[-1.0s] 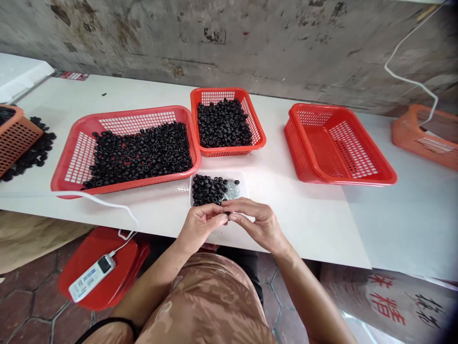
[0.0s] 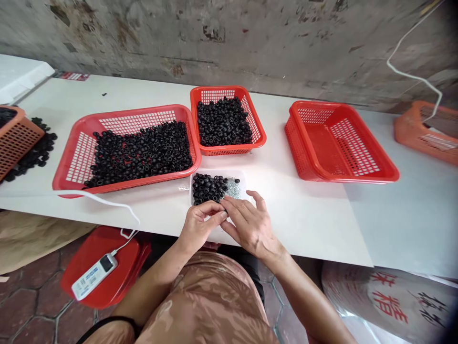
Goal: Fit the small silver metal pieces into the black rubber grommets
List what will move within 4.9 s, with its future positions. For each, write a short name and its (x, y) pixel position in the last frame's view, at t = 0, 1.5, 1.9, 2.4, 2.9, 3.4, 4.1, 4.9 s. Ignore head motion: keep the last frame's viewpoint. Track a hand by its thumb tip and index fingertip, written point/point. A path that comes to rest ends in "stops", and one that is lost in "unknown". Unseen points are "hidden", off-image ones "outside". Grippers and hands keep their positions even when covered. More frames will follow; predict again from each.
black rubber grommet: (227, 214) (232, 222) (234, 213) (238, 203) hidden hidden hidden hidden
left hand: (227, 212)/(227, 216) (233, 219)/(234, 225) (237, 219)/(232, 225) (214, 208)/(215, 206) (202, 204)/(203, 200) (206, 205)/(207, 198) (219, 203)/(223, 196) (214, 200)/(214, 197)
right hand: (222, 217)/(219, 204) (225, 227)/(221, 210) (229, 226)/(222, 212) (232, 207)/(233, 205) (231, 165)/(230, 167) (227, 188)/(228, 189) (221, 197)/(222, 208) (231, 191)/(231, 194)

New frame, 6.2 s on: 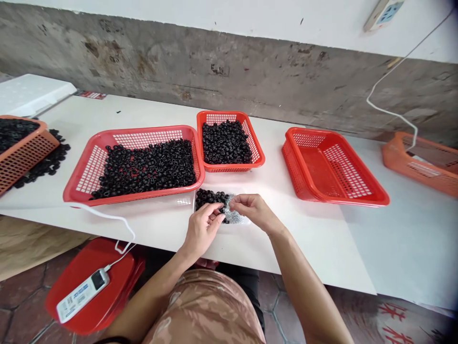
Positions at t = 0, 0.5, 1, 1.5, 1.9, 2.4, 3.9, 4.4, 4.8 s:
black rubber grommet: hidden hidden hidden hidden hidden hidden (216, 233) (209, 241) (203, 239)
left hand: (223, 215)/(225, 208) (228, 207)/(230, 211) (228, 201)/(228, 208) (227, 206)/(232, 205) (230, 209)/(233, 206) (226, 209)/(232, 208) (216, 235)/(220, 224) (211, 242)/(212, 238) (203, 238)/(206, 236)
right hand: (231, 204)/(229, 210) (237, 202)/(233, 204) (241, 205)/(234, 199) (233, 205)/(231, 210) (235, 203)/(233, 216) (230, 211)/(227, 212) (220, 235)/(221, 243) (212, 237)/(216, 243) (216, 208)/(213, 210)

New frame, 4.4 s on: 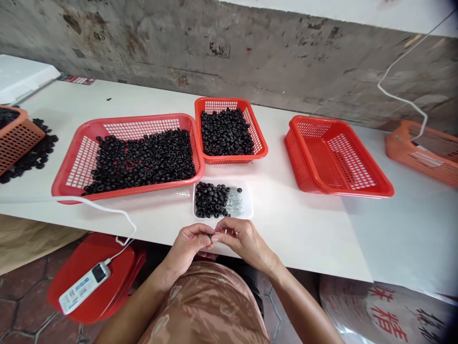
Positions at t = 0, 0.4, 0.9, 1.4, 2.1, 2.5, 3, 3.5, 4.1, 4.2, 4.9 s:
black rubber grommet: (210, 236) (204, 235) (205, 231) (216, 217) (217, 222) (219, 221) (221, 221) (220, 215) stops
left hand: (212, 237)/(213, 233) (204, 233)/(207, 231) (205, 229)/(207, 227) (218, 218)/(220, 217) (218, 218)/(219, 216) (220, 219)/(220, 217) (222, 215)/(222, 217) (221, 218)/(219, 209) (221, 219)/(218, 214) (221, 218)/(217, 214) (223, 219)/(222, 217)
right hand: (214, 232)/(217, 237) (216, 201)/(214, 204) (219, 205)/(218, 203) (221, 218)/(213, 214) (225, 218)/(212, 213) (223, 220)/(214, 215) (231, 217)/(217, 214) (226, 215)/(222, 217) (222, 217)/(215, 217) (223, 216)/(216, 217) (229, 217)/(225, 223)

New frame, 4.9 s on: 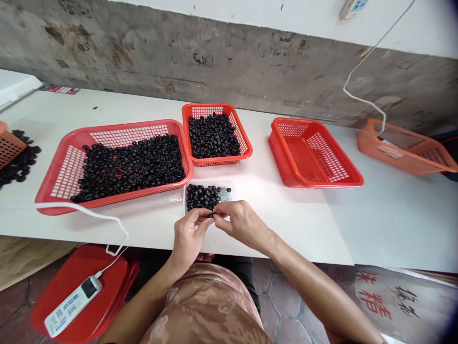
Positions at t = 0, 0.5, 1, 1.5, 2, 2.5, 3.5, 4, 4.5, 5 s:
black rubber grommet: (212, 215) (216, 215) (214, 216) (217, 211) (218, 214) (220, 216) (219, 217) (220, 217) (221, 222) (225, 220)
left hand: (213, 217)/(212, 216) (217, 219)/(214, 215) (216, 220)/(214, 218) (220, 213)/(215, 211) (218, 214)/(218, 211) (220, 217)/(222, 215) (218, 216)/(223, 218) (224, 217)/(224, 216) (219, 216)/(223, 228) (174, 207)/(181, 204)
right hand: (218, 215)/(215, 222) (223, 216)/(221, 225) (221, 218)/(218, 225) (220, 216)/(215, 213) (216, 218)/(214, 210) (228, 215)/(215, 213) (216, 219)/(216, 209) (217, 222)/(216, 210) (219, 224)/(217, 224) (223, 217)/(218, 210)

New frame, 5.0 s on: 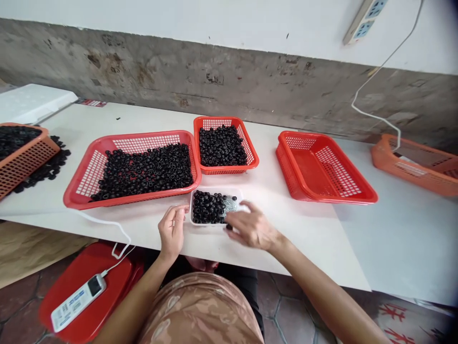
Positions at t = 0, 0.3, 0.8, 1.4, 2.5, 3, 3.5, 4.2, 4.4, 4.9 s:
clear plastic tray of parts: (218, 207) (218, 207) (231, 217) (221, 213) (215, 221) (219, 220) (222, 223) stops
left hand: (181, 210)/(188, 209) (184, 203)/(186, 201) (196, 209)/(197, 203) (198, 213)/(196, 209) (189, 214)/(184, 217) (196, 218)/(194, 215) (217, 214)/(215, 205) (223, 200)/(233, 198) (226, 201)/(234, 199) (227, 203)/(233, 202)
right hand: (227, 223)/(223, 216) (232, 195)/(232, 185) (253, 224)/(251, 218) (254, 220)/(255, 207) (251, 217)/(246, 213) (233, 210)/(231, 215) (226, 213)/(225, 209) (238, 218)/(237, 225) (239, 217)/(236, 223) (242, 223)/(239, 228)

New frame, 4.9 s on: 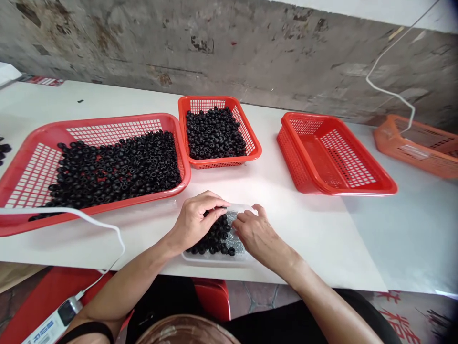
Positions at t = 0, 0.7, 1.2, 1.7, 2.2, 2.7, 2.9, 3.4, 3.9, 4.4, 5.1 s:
left hand: (225, 209)/(233, 207) (225, 209)/(233, 208) (227, 213)/(233, 211) (227, 219)/(236, 202) (233, 223)/(230, 193) (232, 217)/(226, 190) (232, 219)/(226, 191) (229, 212)/(228, 206) (228, 209)/(226, 206) (229, 209)/(226, 206) (229, 214)/(224, 216)
right hand: (243, 227)/(240, 233) (236, 232)/(237, 234) (238, 218)/(228, 217) (246, 210)/(240, 200) (239, 224)/(226, 205) (243, 225)/(227, 210) (246, 222)/(233, 205) (238, 216)/(231, 218) (239, 229)/(233, 239) (226, 234)/(224, 244) (237, 226)/(235, 222)

